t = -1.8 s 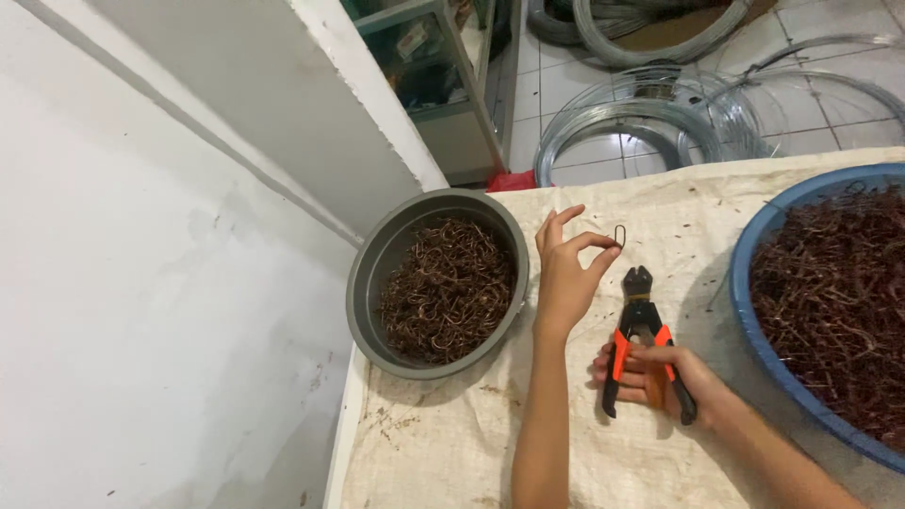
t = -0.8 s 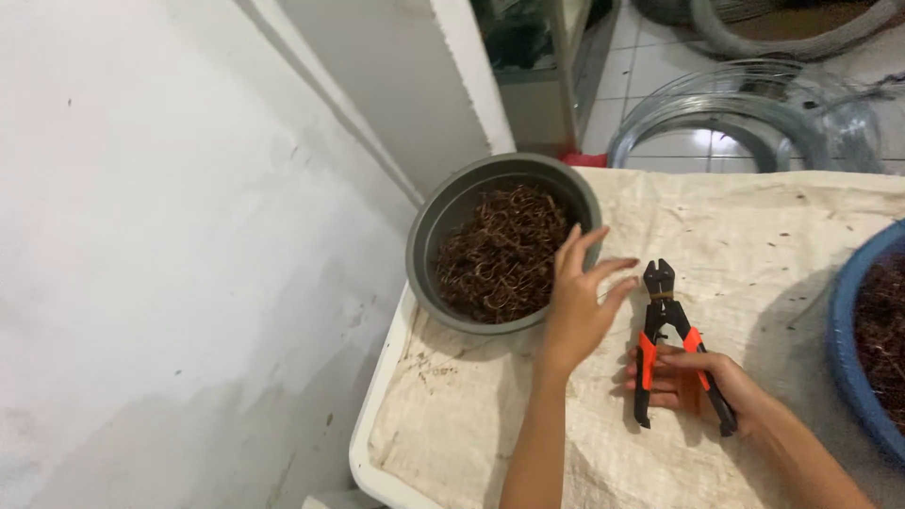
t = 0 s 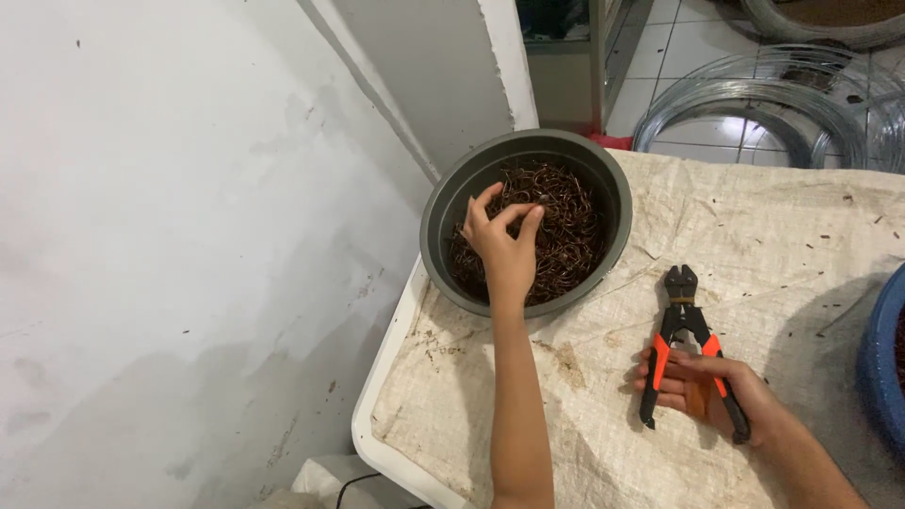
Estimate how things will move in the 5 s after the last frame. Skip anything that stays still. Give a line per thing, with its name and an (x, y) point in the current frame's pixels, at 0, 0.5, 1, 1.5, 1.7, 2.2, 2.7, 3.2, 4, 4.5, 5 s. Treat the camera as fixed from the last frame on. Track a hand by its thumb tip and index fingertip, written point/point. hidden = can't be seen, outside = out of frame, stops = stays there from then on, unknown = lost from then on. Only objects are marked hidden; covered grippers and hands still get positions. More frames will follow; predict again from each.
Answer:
orange and black bolt cutters: (684, 331) (683, 331) (681, 330) (685, 328) (685, 329) (656, 329) (640, 328) (621, 319) stops
left hand: (539, 207)/(541, 213) (566, 242)/(571, 241) (575, 247)/(586, 252) (573, 250)/(565, 246) (584, 266)/(574, 259) (513, 246)/(504, 240) (524, 215)/(516, 206) (522, 219)/(519, 218) (525, 212)/(526, 213) (530, 210)/(530, 210) (525, 215)/(526, 222)
right hand: (677, 355)/(644, 354) (678, 355)/(645, 351) (676, 354)/(642, 354) (675, 354)/(642, 355) (677, 357)/(643, 355) (650, 359)/(624, 362) (640, 361)/(630, 350) (608, 280)/(604, 265) (554, 217)/(545, 213) (561, 219)/(554, 209) (554, 227)/(549, 220)

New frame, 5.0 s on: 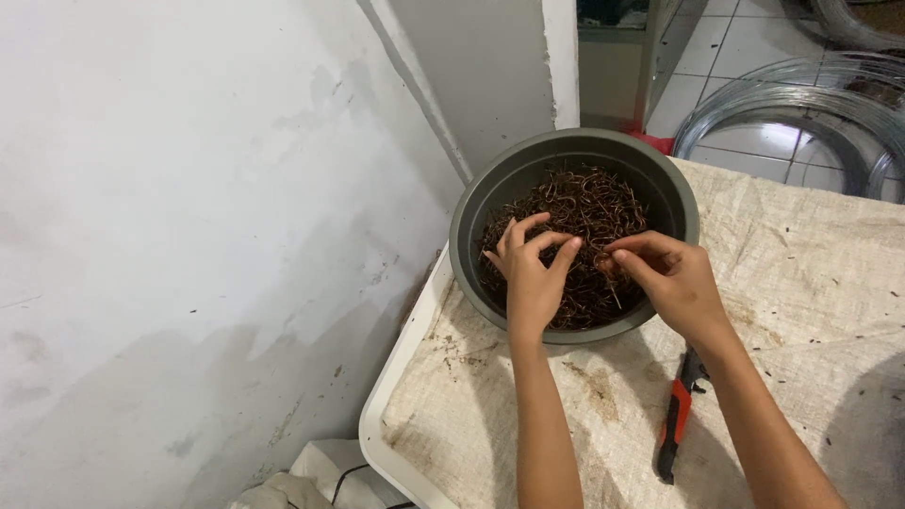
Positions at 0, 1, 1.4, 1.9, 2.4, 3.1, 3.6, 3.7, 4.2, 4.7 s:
bent copper wire piece: (604, 256) (623, 249) (617, 247) (622, 249) (615, 253) (618, 269) (631, 267) (632, 266) (631, 261) (656, 255)
left hand: (579, 237)/(577, 242) (617, 256)/(613, 237) (608, 243)/(604, 239) (610, 249)/(608, 244) (607, 253)/(599, 251) (609, 270)/(599, 269) (620, 271)/(615, 268) (621, 268)/(619, 263) (614, 262)/(614, 256) (603, 248)/(591, 248)
right hand: (609, 252)/(604, 243) (623, 243)/(620, 234) (629, 246)/(622, 238) (634, 246)/(622, 243) (626, 249)/(615, 242) (623, 258)/(613, 248) (636, 252)/(629, 250) (639, 252)/(632, 250) (641, 255)/(635, 255) (650, 234)/(646, 226)

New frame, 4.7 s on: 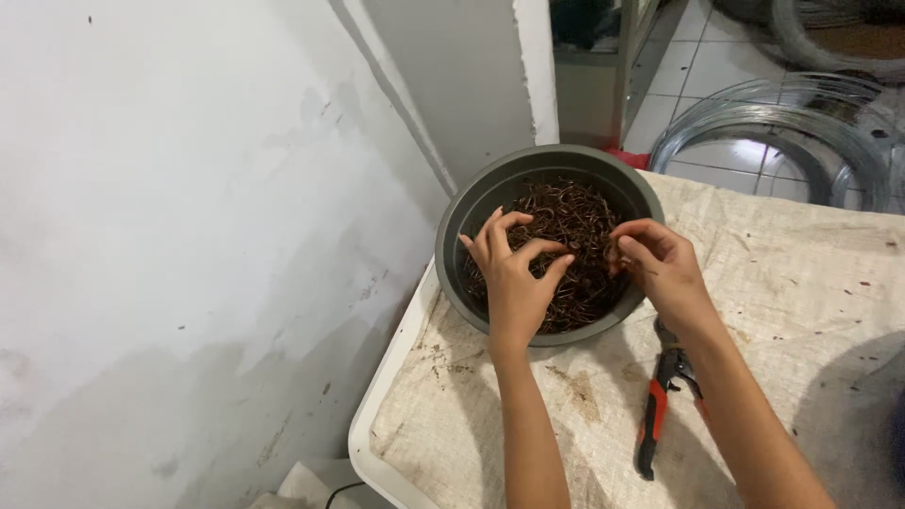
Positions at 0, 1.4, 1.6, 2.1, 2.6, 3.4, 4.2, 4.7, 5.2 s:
left hand: (572, 253)/(560, 253) (522, 258)/(527, 240) (495, 267)/(498, 260) (517, 279)/(523, 278) (521, 272)/(515, 273) (516, 265)/(516, 266) (506, 271)/(505, 266) (506, 255)/(507, 260) (542, 251)/(543, 241)
right hand: (615, 240)/(612, 232) (585, 276)/(583, 254) (550, 276)/(546, 259) (599, 266)/(588, 257) (569, 248)/(565, 240) (559, 263)/(551, 263) (539, 279)/(531, 262) (529, 284)/(524, 263) (556, 263)/(549, 259)

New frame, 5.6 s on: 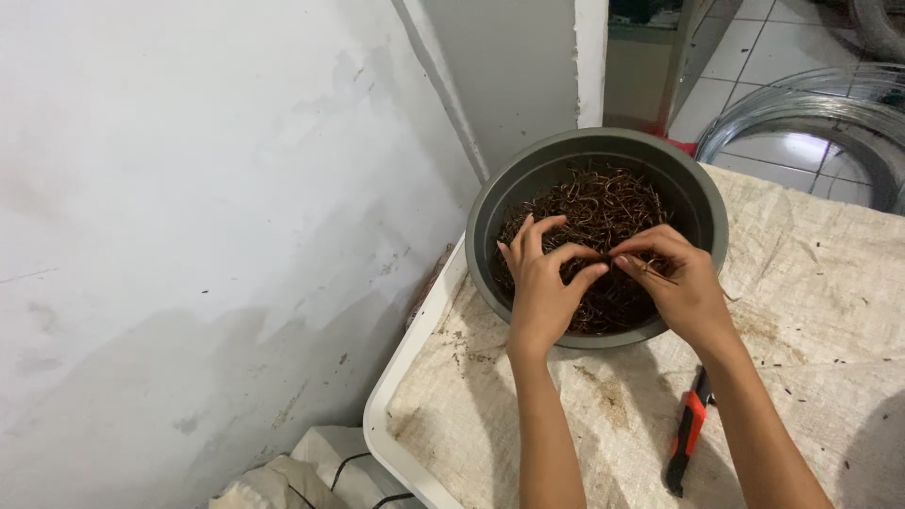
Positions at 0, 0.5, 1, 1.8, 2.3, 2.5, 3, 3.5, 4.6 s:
left hand: (606, 261)/(596, 259) (613, 259)/(606, 259) (605, 237)/(593, 245) (598, 235)/(587, 238) (596, 239)/(588, 241) (596, 241)/(588, 241) (589, 236)/(585, 244) (599, 248)/(598, 229) (589, 242)/(580, 246)
right hand: (614, 257)/(613, 247) (626, 257)/(625, 248) (619, 267)/(631, 238) (628, 255)/(625, 242) (628, 252)/(625, 241) (629, 252)/(625, 243) (631, 249)/(622, 249) (636, 246)/(622, 256) (633, 248)/(625, 247)

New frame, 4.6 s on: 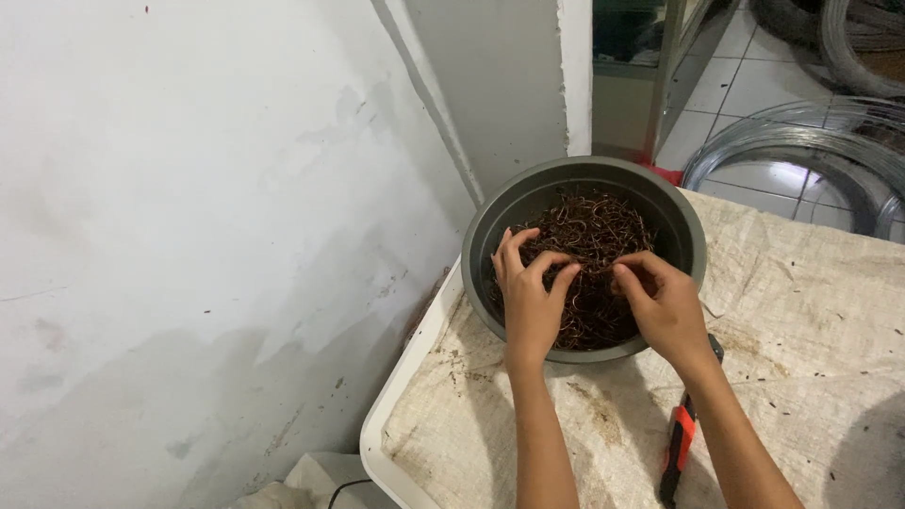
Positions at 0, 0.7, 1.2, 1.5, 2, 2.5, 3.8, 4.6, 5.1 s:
orange and black bolt cutters: (684, 410) (684, 410) (702, 401) (715, 404) (750, 406) (789, 389) (830, 400) (843, 396) (826, 391)
twisted copper wire loop: (598, 267) (678, 277) (768, 320) (754, 315) (819, 350) (802, 309) (873, 304) (870, 292) (852, 290)
left hand: (575, 260)/(568, 264) (652, 260)/(639, 267) (752, 298)/(740, 297) (733, 290)/(724, 292) (807, 327)/(791, 325) (765, 286)/(757, 300) (833, 288)/(818, 305) (825, 285)/(816, 300) (812, 282)/(801, 297)
right hand: (618, 266)/(610, 265) (739, 282)/(734, 267) (672, 413)/(727, 406) (702, 464)/(721, 415) (719, 450)/(801, 422) (783, 436)/(817, 417) (788, 443)/(771, 414) (795, 443)/(784, 409) (781, 435)/(771, 398)

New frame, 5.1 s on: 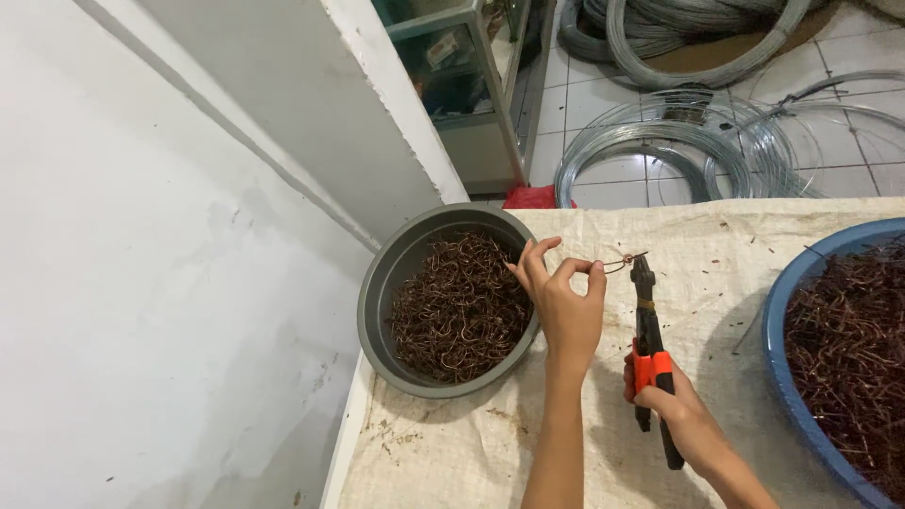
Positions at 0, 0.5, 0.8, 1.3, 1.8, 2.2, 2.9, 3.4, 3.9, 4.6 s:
orange and black bolt cutters: (649, 342) (648, 342) (652, 340) (665, 334) (664, 347) (677, 351) (680, 351) (681, 347) (673, 355) (669, 351)
twisted copper wire loop: (624, 262) (629, 268) (635, 266) (646, 264) (633, 273) (628, 270) (639, 286) (635, 293) (638, 292) (631, 286)
left hand: (598, 264)/(597, 278) (605, 271)/(602, 285) (613, 272)/(605, 283) (620, 277)/(625, 263) (622, 296)/(619, 298) (617, 288)/(609, 290) (613, 293)/(617, 293) (615, 291)/(615, 290) (634, 284)/(633, 270) (631, 286)/(627, 276)
right hand: (635, 391)/(624, 362) (635, 393)/(624, 373) (642, 397)/(631, 373) (658, 396)/(643, 367) (677, 402)/(641, 393) (659, 401)/(650, 366) (669, 405)/(690, 349) (673, 393)/(690, 351) (662, 400)/(652, 384) (655, 393)/(654, 384)

